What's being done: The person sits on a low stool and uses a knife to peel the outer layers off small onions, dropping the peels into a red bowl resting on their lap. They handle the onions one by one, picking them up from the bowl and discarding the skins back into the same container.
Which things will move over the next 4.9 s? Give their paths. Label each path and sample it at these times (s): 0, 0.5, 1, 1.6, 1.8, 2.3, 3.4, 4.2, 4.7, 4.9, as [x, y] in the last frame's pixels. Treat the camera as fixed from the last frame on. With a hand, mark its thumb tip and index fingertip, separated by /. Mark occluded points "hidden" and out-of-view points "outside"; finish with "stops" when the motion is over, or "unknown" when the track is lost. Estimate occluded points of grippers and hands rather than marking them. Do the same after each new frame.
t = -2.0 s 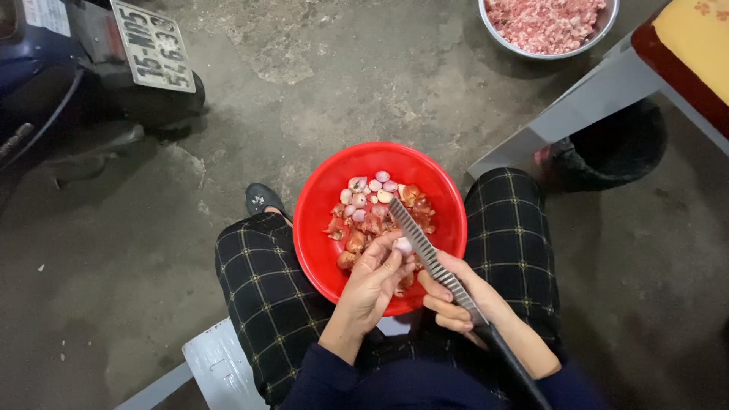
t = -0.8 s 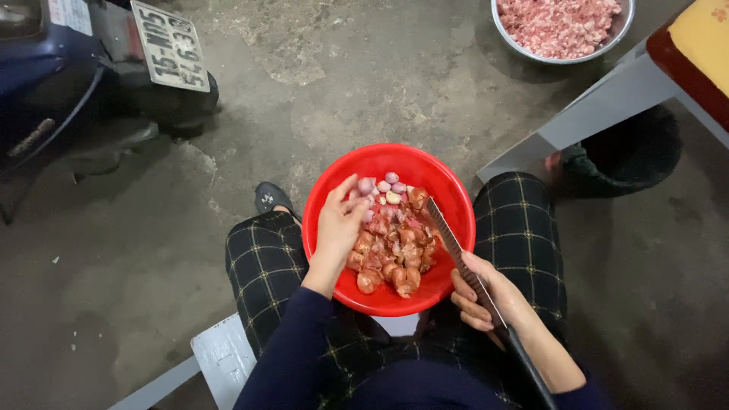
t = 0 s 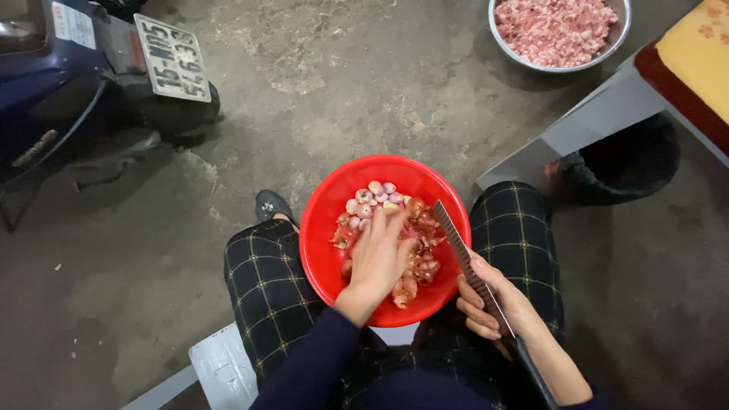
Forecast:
knife with ridged blade and black handle: [487, 298] [484, 296] [482, 303] [453, 308] [445, 322] [430, 313] [431, 315] [435, 309] stops
small shallot: hidden hidden hidden [390, 255] [392, 252] [389, 254] [403, 270] [399, 263] [398, 267] [399, 271]
left hand: [411, 242]/[408, 211] [432, 264]/[435, 232] [361, 254]/[362, 243] [397, 263]/[391, 234] [391, 264]/[392, 240] [389, 269]/[380, 245] [402, 281]/[403, 259] [405, 266]/[390, 246] [402, 270]/[392, 269] [404, 269]/[395, 268]
right hand: [472, 263]/[444, 242] [467, 259]/[445, 232] [460, 249]/[431, 247] [430, 276]/[412, 243] [411, 291]/[404, 236] [404, 302]/[405, 237] [401, 310]/[401, 264] [406, 300]/[412, 239] [409, 294]/[406, 244] [416, 286]/[408, 247]

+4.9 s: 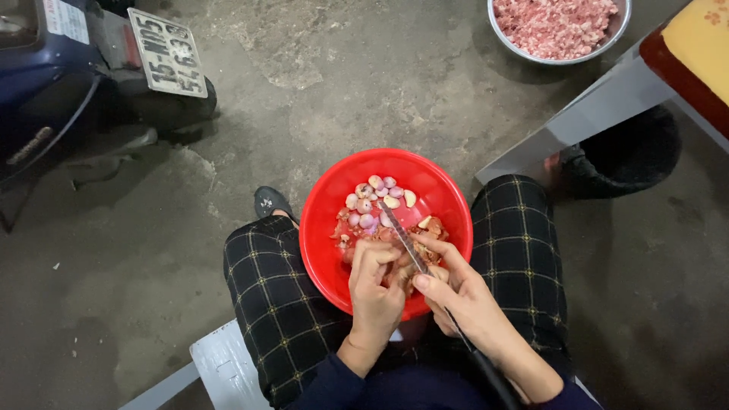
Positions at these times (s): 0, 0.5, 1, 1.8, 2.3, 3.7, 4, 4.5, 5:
knife with ridged blade and black handle: [442, 303] [459, 304] [472, 302] [447, 312] [446, 310] [469, 298] [472, 298] [453, 308] [442, 311]
small shallot: [401, 264] [407, 264] [411, 261] [414, 257] [416, 260] [404, 270] [406, 271] [407, 262] [395, 263]
left hand: [406, 262]/[397, 261] [409, 269]/[406, 264] [404, 262]/[411, 245] [414, 274]/[402, 254] [414, 275]/[408, 254] [407, 269]/[405, 249] [404, 273]/[418, 258] [414, 269]/[415, 242] [413, 270]/[407, 247]
right hand: [419, 279]/[410, 241] [429, 275]/[414, 257] [441, 262]/[447, 283] [420, 287]/[416, 242] [421, 287]/[414, 250] [444, 257]/[453, 298] [448, 261]/[428, 243] [424, 280]/[421, 239] [408, 289]/[417, 239]

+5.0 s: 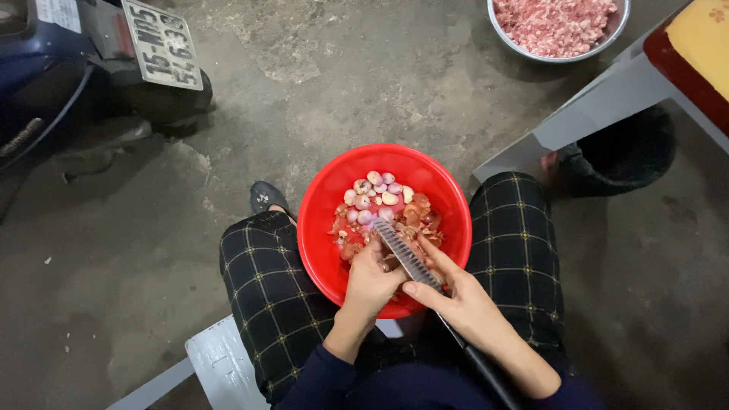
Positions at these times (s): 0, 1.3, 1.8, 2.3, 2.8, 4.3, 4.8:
knife with ridged blade and black handle: [442, 307] [442, 301] [445, 296] [474, 288] [456, 297] [479, 291] [472, 293]
small shallot: [394, 260] [401, 248] [403, 250] [416, 242] [411, 248] [415, 249] [410, 247]
left hand: [413, 266]/[407, 243] [407, 246]/[400, 230] [409, 250]/[400, 240] [415, 244]/[411, 228] [414, 250]/[407, 240] [409, 253]/[404, 246] [409, 249]/[408, 239]
right hand: [408, 286]/[417, 236] [410, 280]/[419, 224] [414, 276]/[417, 231] [450, 240]/[425, 224] [433, 257]/[415, 229] [454, 241]/[459, 283] [447, 244]/[455, 287]

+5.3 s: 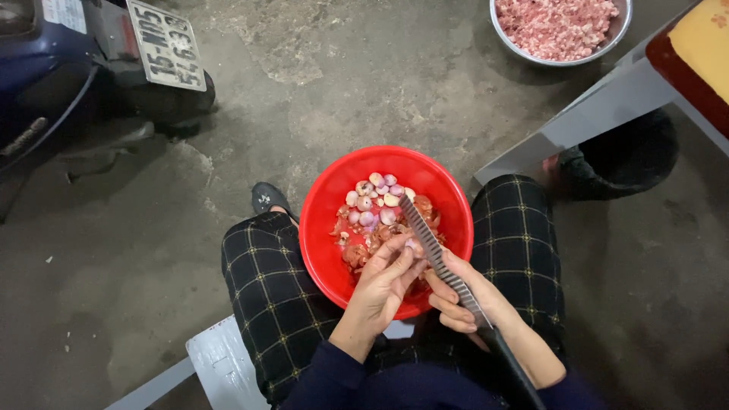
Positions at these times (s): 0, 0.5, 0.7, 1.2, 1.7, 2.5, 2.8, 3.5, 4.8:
knife with ridged blade and black handle: [468, 298] [477, 296] [484, 299] [498, 294] [494, 290] [440, 302] [444, 295] [469, 291] [475, 288]
small shallot: [413, 247] [409, 244] [372, 206] hidden hidden hidden hidden hidden hidden
small shallot: hidden hidden hidden hidden hidden [403, 232] [403, 244] [409, 242] [421, 249]
left hand: [410, 251]/[414, 236] [397, 246]/[408, 233] [372, 209]/[370, 193] [423, 246]/[425, 236] [409, 236]/[411, 227] [395, 235]/[401, 225] [393, 235]/[405, 224] [412, 248]/[413, 224] [414, 255]/[418, 238]
right hand: [444, 255]/[418, 259] [453, 247]/[458, 282] [460, 252]/[473, 298] [479, 252]/[460, 257] [477, 248]/[454, 252] [416, 276]/[424, 222] [416, 271]/[412, 226] [445, 248]/[434, 219] [453, 237]/[438, 213]

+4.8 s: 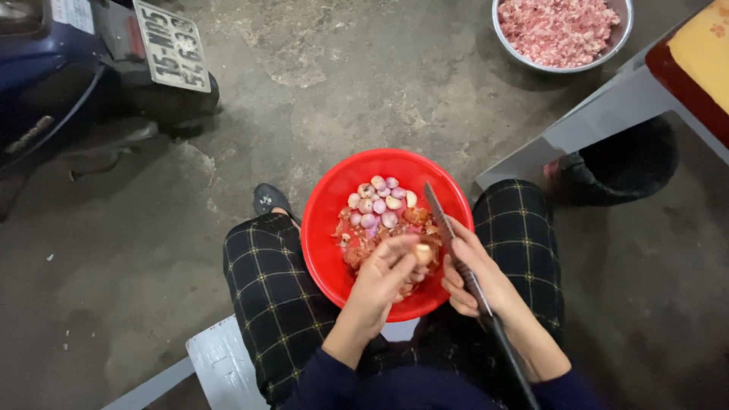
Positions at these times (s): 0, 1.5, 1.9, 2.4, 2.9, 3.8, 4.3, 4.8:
knife with ridged blade and black handle: [476, 293] [445, 300] [468, 304] [472, 296] [469, 300] [460, 300] [459, 303] [478, 298]
small shallot: [423, 253] [411, 241] [411, 242] [419, 244] [413, 246] [410, 242] [410, 244] [412, 248]
left hand: [415, 259]/[420, 242] [410, 248]/[400, 238] [413, 250]/[404, 239] [413, 250]/[416, 234] [412, 252]/[415, 230] [410, 254]/[408, 233] stops
right hand: [454, 242]/[439, 217] [420, 264]/[415, 224] [434, 254]/[416, 228] [441, 248]/[419, 225] [442, 251]/[454, 291] [435, 258]/[416, 232] [435, 264]/[421, 231] [455, 248]/[462, 292]

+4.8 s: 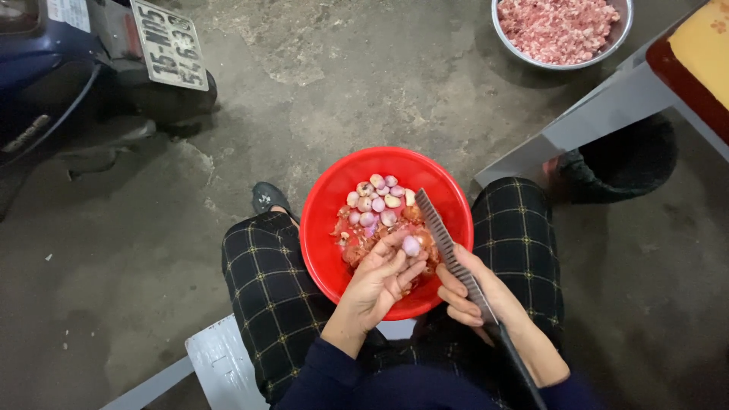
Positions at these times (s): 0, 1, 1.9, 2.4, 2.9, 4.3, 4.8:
knife with ridged blade and black handle: [477, 296] [481, 285] [481, 286] [482, 284] [485, 288] [500, 301] [495, 300]
left hand: [404, 252]/[406, 234] [442, 239]/[437, 232] [363, 215]/[366, 189] [357, 248]/[368, 237] [415, 256]/[416, 247] [411, 273]/[416, 260] [394, 289]/[387, 272]
right hand: [454, 246]/[462, 289] [468, 254]/[439, 242] [462, 249]/[474, 293] [468, 248]/[442, 245] [469, 250]/[444, 250] [476, 229]/[481, 280] [471, 237]/[478, 277]

